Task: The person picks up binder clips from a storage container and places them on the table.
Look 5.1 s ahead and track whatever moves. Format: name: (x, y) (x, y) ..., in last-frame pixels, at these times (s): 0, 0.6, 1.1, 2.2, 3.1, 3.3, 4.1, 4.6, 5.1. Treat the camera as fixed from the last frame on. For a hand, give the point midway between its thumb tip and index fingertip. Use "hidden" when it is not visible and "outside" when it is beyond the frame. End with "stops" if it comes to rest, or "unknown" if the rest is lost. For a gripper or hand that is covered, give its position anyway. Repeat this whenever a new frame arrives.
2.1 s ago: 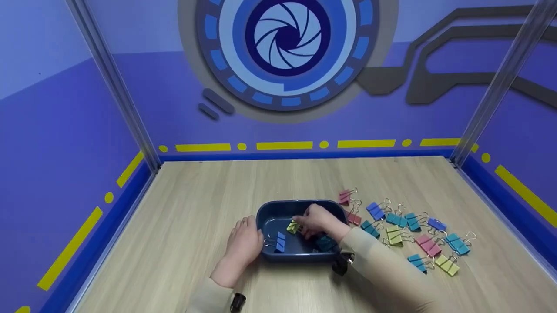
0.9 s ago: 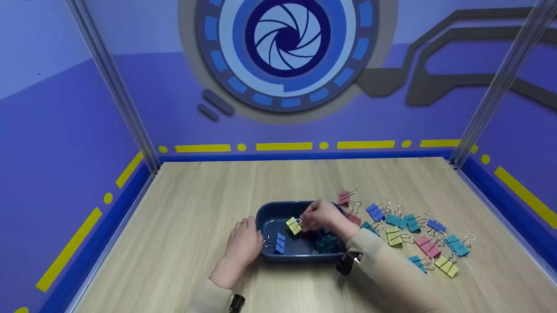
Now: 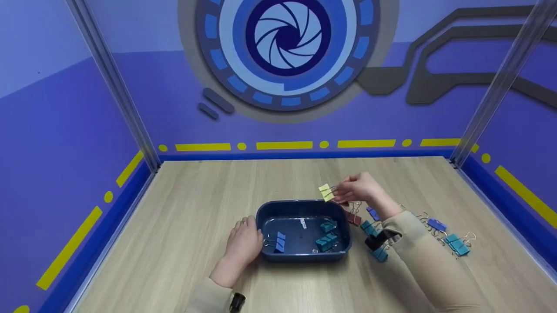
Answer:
yellow binder clip: (326, 192) (361, 180) (366, 190) (365, 197) stops
right hand: (339, 191) (372, 179) (376, 189) (380, 190) (302, 207) (290, 217) (279, 239) (286, 238) (290, 230)

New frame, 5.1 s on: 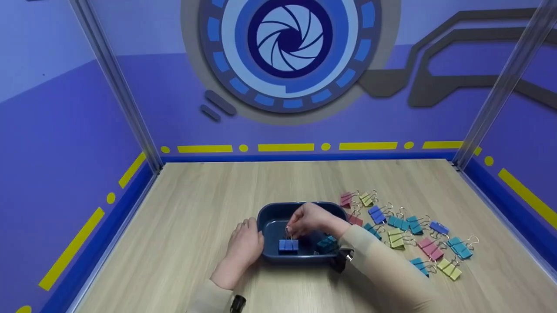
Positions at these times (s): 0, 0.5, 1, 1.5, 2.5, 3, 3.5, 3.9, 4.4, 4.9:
blue binder clip: (288, 246) (303, 225) (326, 206) (358, 189) (394, 198) stops
right hand: (291, 233) (310, 213) (334, 196) (370, 180) (406, 194) (405, 197) (414, 179) (377, 178) (338, 208) (327, 223)

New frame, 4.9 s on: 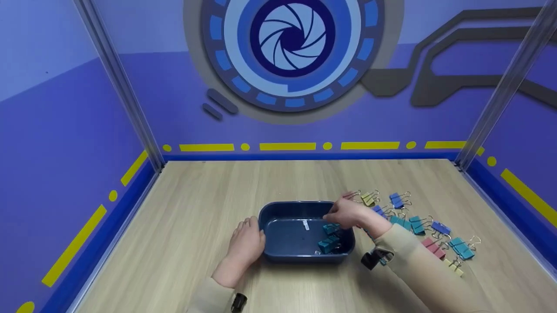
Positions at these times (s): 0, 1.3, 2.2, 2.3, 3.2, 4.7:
teal binder clip: (331, 229) (313, 236) (331, 217) (336, 214) (416, 190) (419, 209)
right hand: (329, 223) (322, 231) (342, 212) (346, 210) (428, 189) (434, 207)

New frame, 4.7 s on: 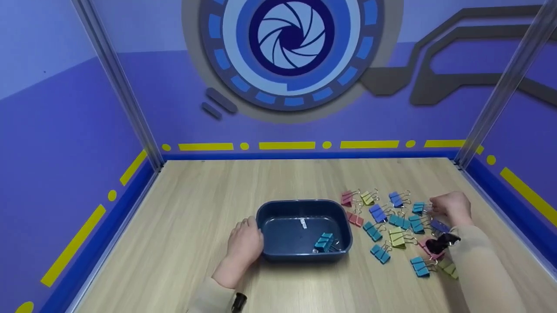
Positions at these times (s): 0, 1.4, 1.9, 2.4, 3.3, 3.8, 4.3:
teal binder clip: (324, 242) (324, 242) (324, 242) (322, 243) (311, 238) (317, 224) (349, 206)
right hand: (434, 206) (346, 211) (336, 232) (338, 240) (323, 232) (330, 218) (362, 200)

